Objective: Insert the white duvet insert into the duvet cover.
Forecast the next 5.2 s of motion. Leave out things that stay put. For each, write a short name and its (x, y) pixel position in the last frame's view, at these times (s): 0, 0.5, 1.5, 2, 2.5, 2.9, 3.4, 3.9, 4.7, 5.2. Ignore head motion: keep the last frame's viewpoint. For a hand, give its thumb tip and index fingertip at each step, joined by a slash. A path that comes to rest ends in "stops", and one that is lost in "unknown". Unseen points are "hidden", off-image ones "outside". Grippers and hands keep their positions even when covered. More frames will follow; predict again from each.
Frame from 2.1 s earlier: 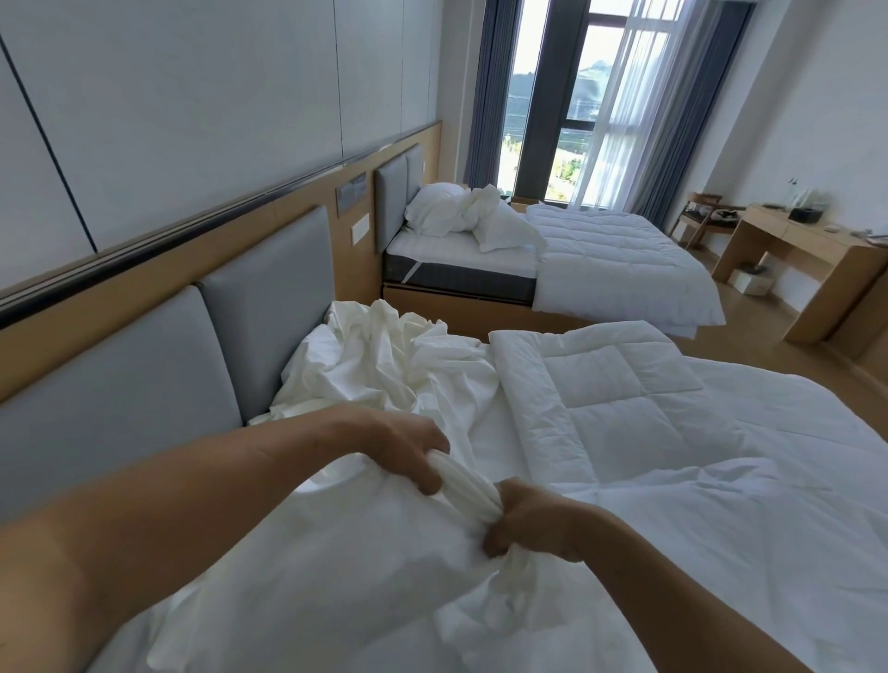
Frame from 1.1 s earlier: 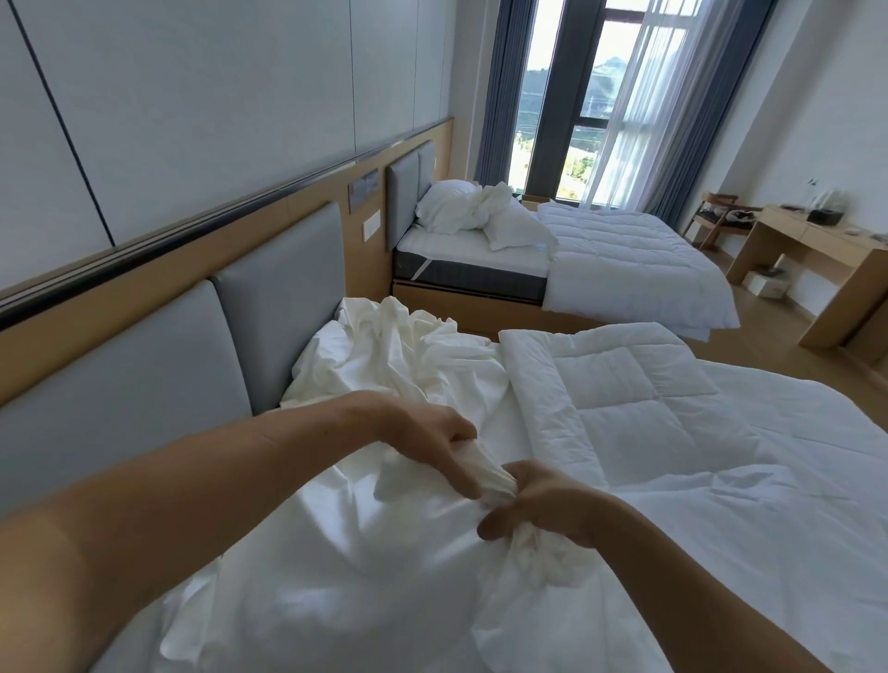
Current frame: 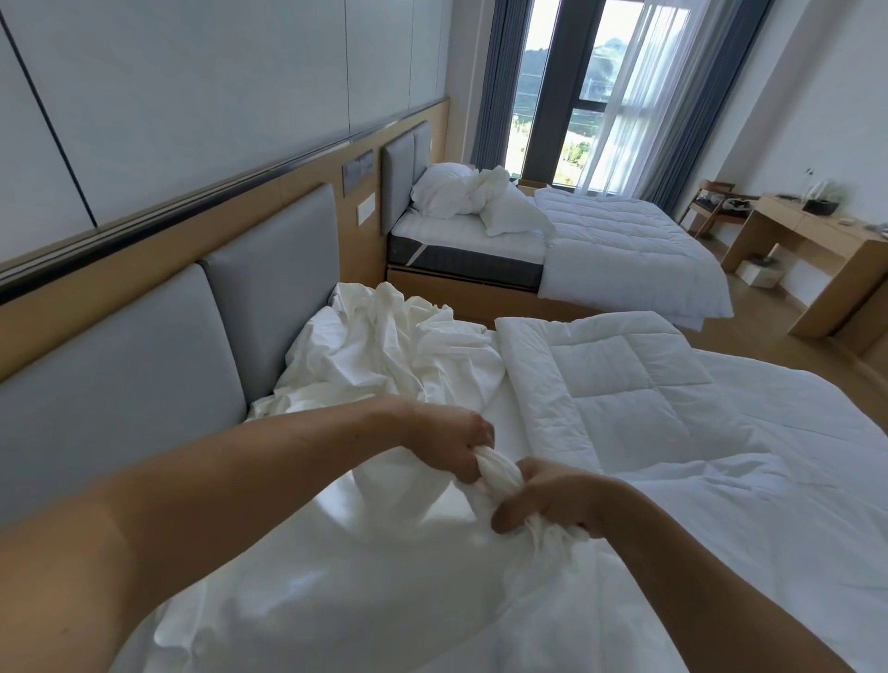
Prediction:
white duvet cover: (423, 500) (438, 490) (407, 507) (420, 534) (385, 546) (359, 545) (364, 534) (382, 513) (377, 524) (381, 500)
left hand: (469, 476)/(477, 474) (497, 477)/(501, 461) (425, 577)/(435, 623) (428, 593)/(422, 628) (409, 628)/(399, 668) (383, 632)/outside (372, 597)/(358, 552) (393, 612)/(394, 566) (405, 596)/(407, 599) (417, 555)/(415, 556)
right hand: (497, 530)/(484, 513) (499, 509)/(488, 500) (440, 559)/(423, 578) (459, 636)/(455, 637) (409, 623)/(409, 653) (394, 617)/(392, 608) (397, 560)/(378, 592) (421, 602)/(404, 591) (444, 619)/(433, 573) (445, 588)/(434, 565)

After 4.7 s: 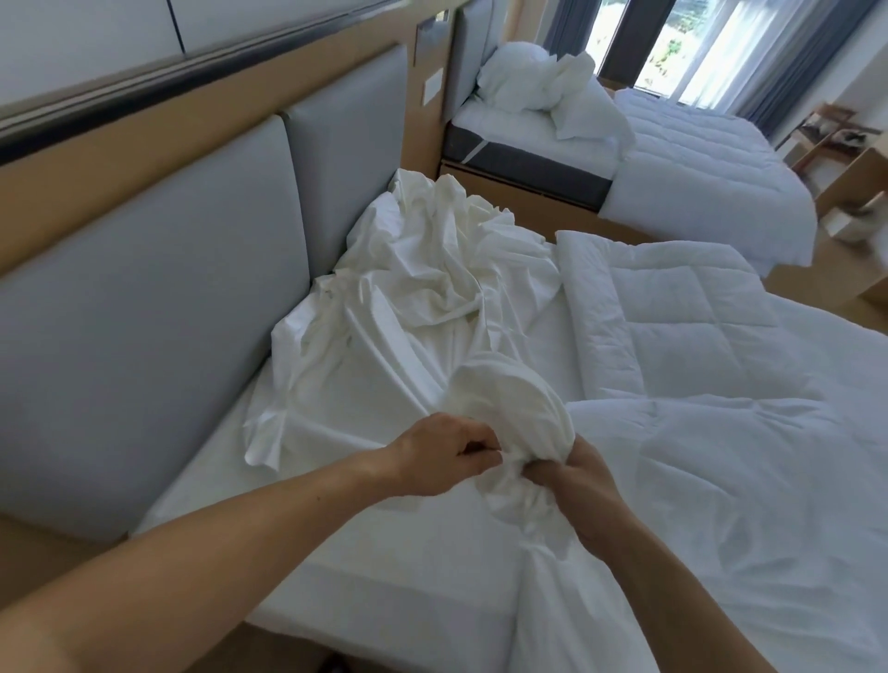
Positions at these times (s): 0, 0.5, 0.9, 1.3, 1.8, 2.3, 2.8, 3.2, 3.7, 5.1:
white duvet cover: (472, 389) (479, 367) (516, 356) (511, 336) (468, 349) (464, 314) (469, 383) (464, 399) (489, 369) (479, 332)
left hand: (497, 451)/(495, 455) (512, 419)/(507, 421) (536, 419)/(534, 420) (534, 398)/(532, 398) (471, 405)/(475, 404) (491, 361)/(495, 363) (515, 322)/(515, 326) (505, 404)/(579, 343) (554, 330)/(552, 334) (502, 386)/(497, 394)
right hand: (529, 475)/(522, 437) (532, 451)/(523, 431) (567, 440)/(541, 412) (528, 429)/(516, 396) (513, 412)/(507, 391) (514, 378)/(501, 367) (512, 407)/(502, 387) (524, 407)/(513, 379) (531, 396)/(545, 381) (550, 390)/(537, 369)

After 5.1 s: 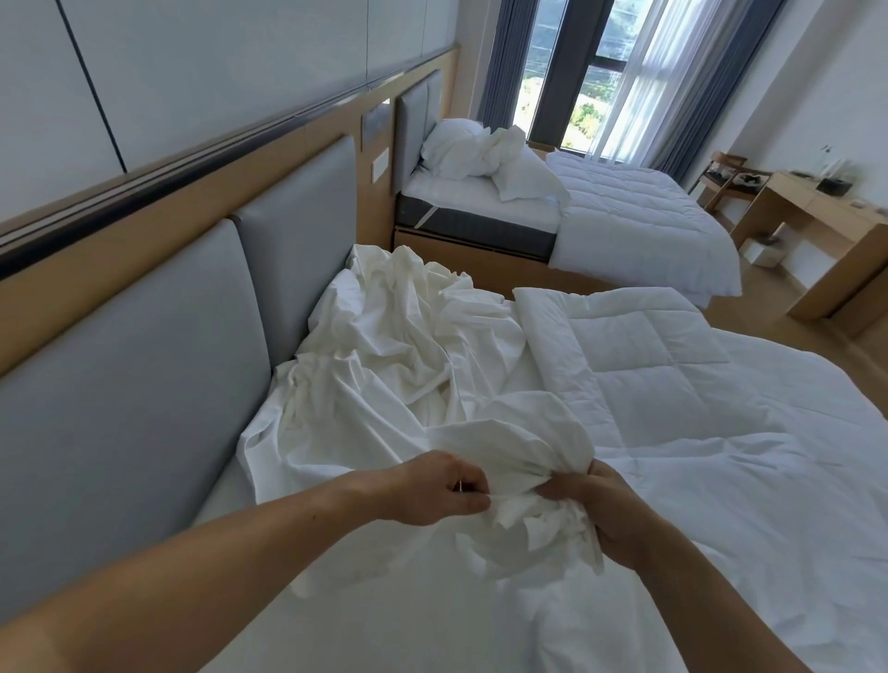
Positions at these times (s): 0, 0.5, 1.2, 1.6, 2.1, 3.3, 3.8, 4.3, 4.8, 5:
white duvet cover: (458, 437) (445, 420) (452, 416) (444, 409) (442, 407) (467, 433) (448, 423) (460, 489) (480, 461) (487, 461)
left hand: (488, 495)/(484, 503) (483, 476)/(478, 478) (494, 467)/(494, 468) (474, 458)/(474, 462) (471, 451)/(475, 452) (473, 462)/(462, 474) (492, 457)/(467, 476) (511, 486)/(532, 452) (548, 436)/(546, 431) (509, 442)/(527, 440)
right hand: (540, 499)/(522, 470) (486, 506)/(485, 496) (495, 492)/(489, 457) (478, 491)/(468, 475) (485, 492)/(470, 462) (520, 510)/(508, 493) (506, 513)/(495, 493) (526, 529)/(518, 497) (562, 472)/(573, 436) (562, 484)/(547, 456)

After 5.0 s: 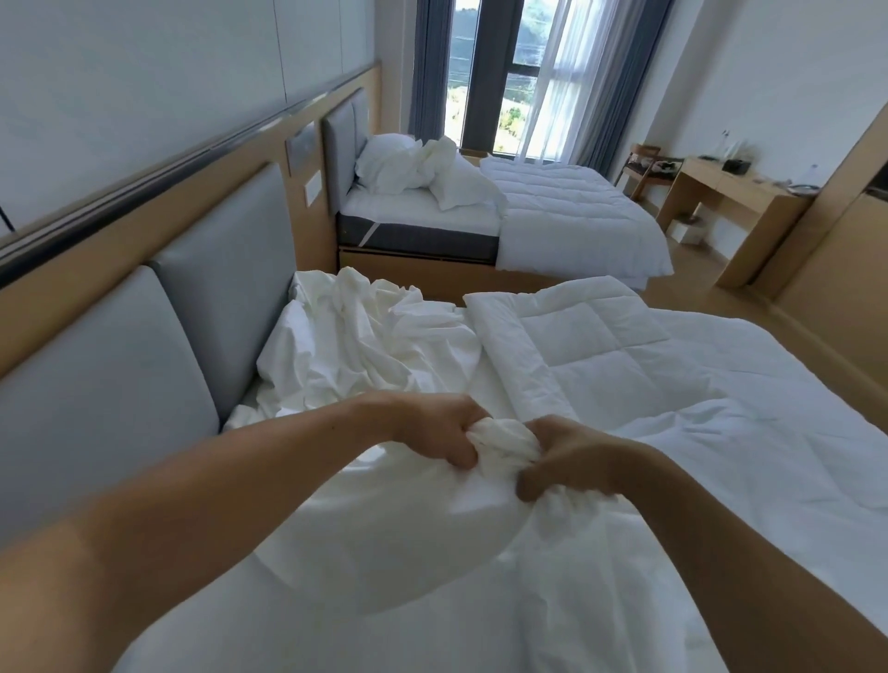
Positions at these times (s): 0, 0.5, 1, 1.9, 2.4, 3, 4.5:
white duvet cover: (444, 483) (424, 475) (426, 468) (436, 455) (439, 477) (437, 471) (438, 456)
left hand: (464, 460)/(482, 454) (476, 482)/(469, 465) (483, 452)/(481, 407) (485, 487)/(479, 502) (492, 520)/(504, 521) (487, 508)/(482, 524) (496, 499)/(497, 507)
right hand: (519, 494)/(503, 468) (481, 464)/(489, 436) (504, 500)/(482, 483) (519, 536)/(501, 507) (499, 570)/(495, 517) (482, 550)/(492, 517) (492, 530)/(482, 491)

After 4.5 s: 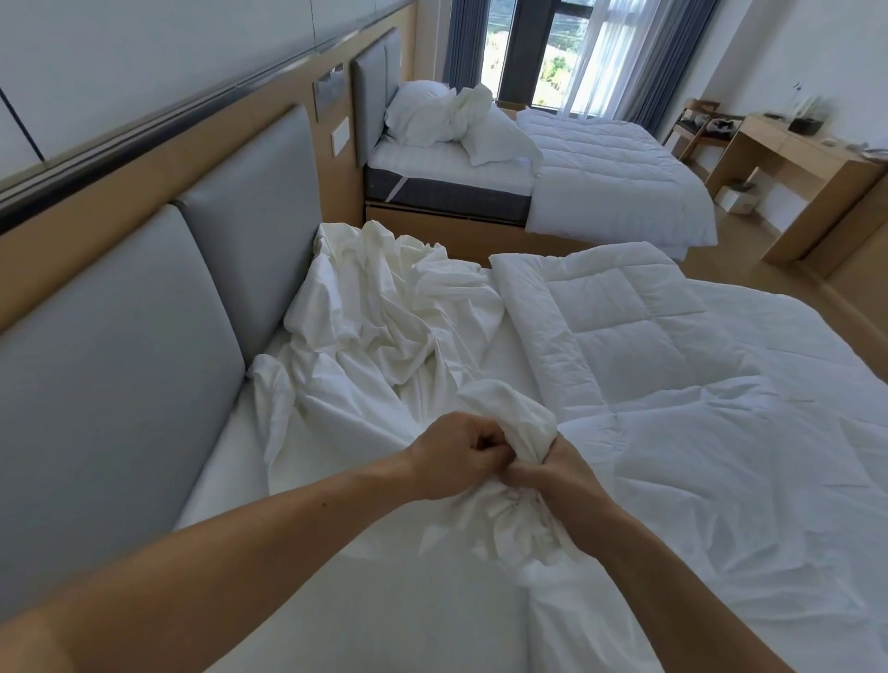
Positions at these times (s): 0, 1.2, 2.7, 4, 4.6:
white duvet cover: (451, 405) (478, 456) (459, 452) (473, 437) (472, 430)
left hand: (506, 452)/(507, 459) (505, 422)/(479, 442) (473, 407)/(463, 431) (498, 418)/(507, 404) (521, 436)/(533, 426)
right hand: (500, 480)/(493, 442) (550, 465)/(539, 432) (501, 448)/(508, 425) (542, 465)/(536, 412) (536, 476)/(522, 439)

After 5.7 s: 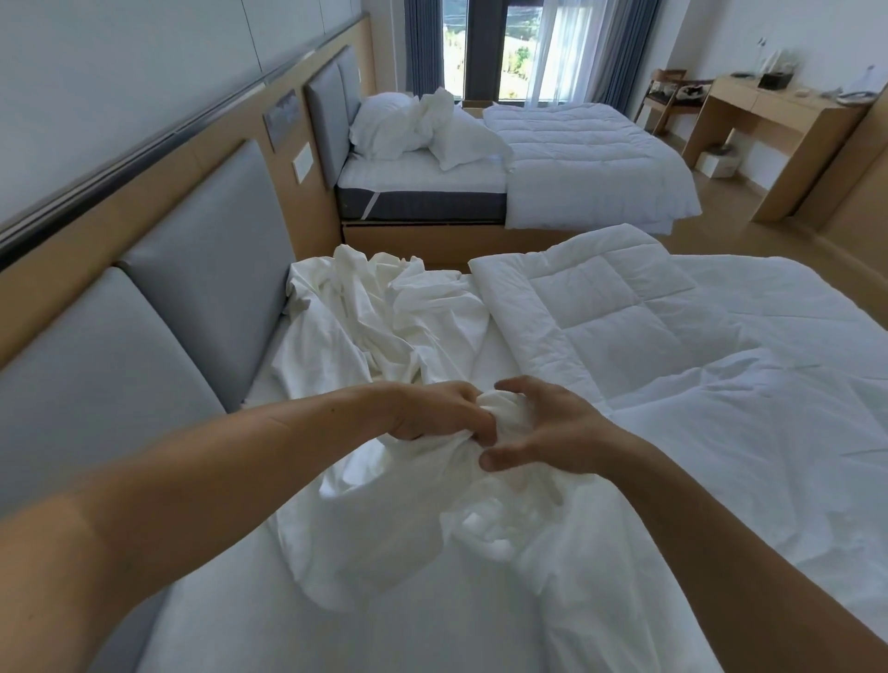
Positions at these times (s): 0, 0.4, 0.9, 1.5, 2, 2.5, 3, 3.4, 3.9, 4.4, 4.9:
white duvet cover: (437, 465) (439, 467) (437, 460) (448, 456) (447, 461) (460, 460) (457, 454) (459, 442) (463, 435) (463, 437) (451, 465)
left hand: (493, 444)/(492, 441) (478, 466)/(495, 444) (465, 451)/(479, 438) (460, 446)/(472, 448) (480, 459)/(487, 452) (481, 443)/(485, 434) (506, 439)/(503, 425) (498, 414)/(493, 401) (502, 363)/(493, 380) (505, 352)/(499, 361) (478, 451)/(484, 431)
right hand: (482, 465)/(487, 390) (518, 482)/(503, 458) (511, 466)/(483, 457) (526, 465)/(502, 435) (504, 486)/(507, 470) (533, 479)/(512, 471) (512, 484)/(506, 463) (520, 477)/(513, 440) (504, 480)/(501, 436) (524, 480)/(520, 439) (525, 486)/(518, 475)

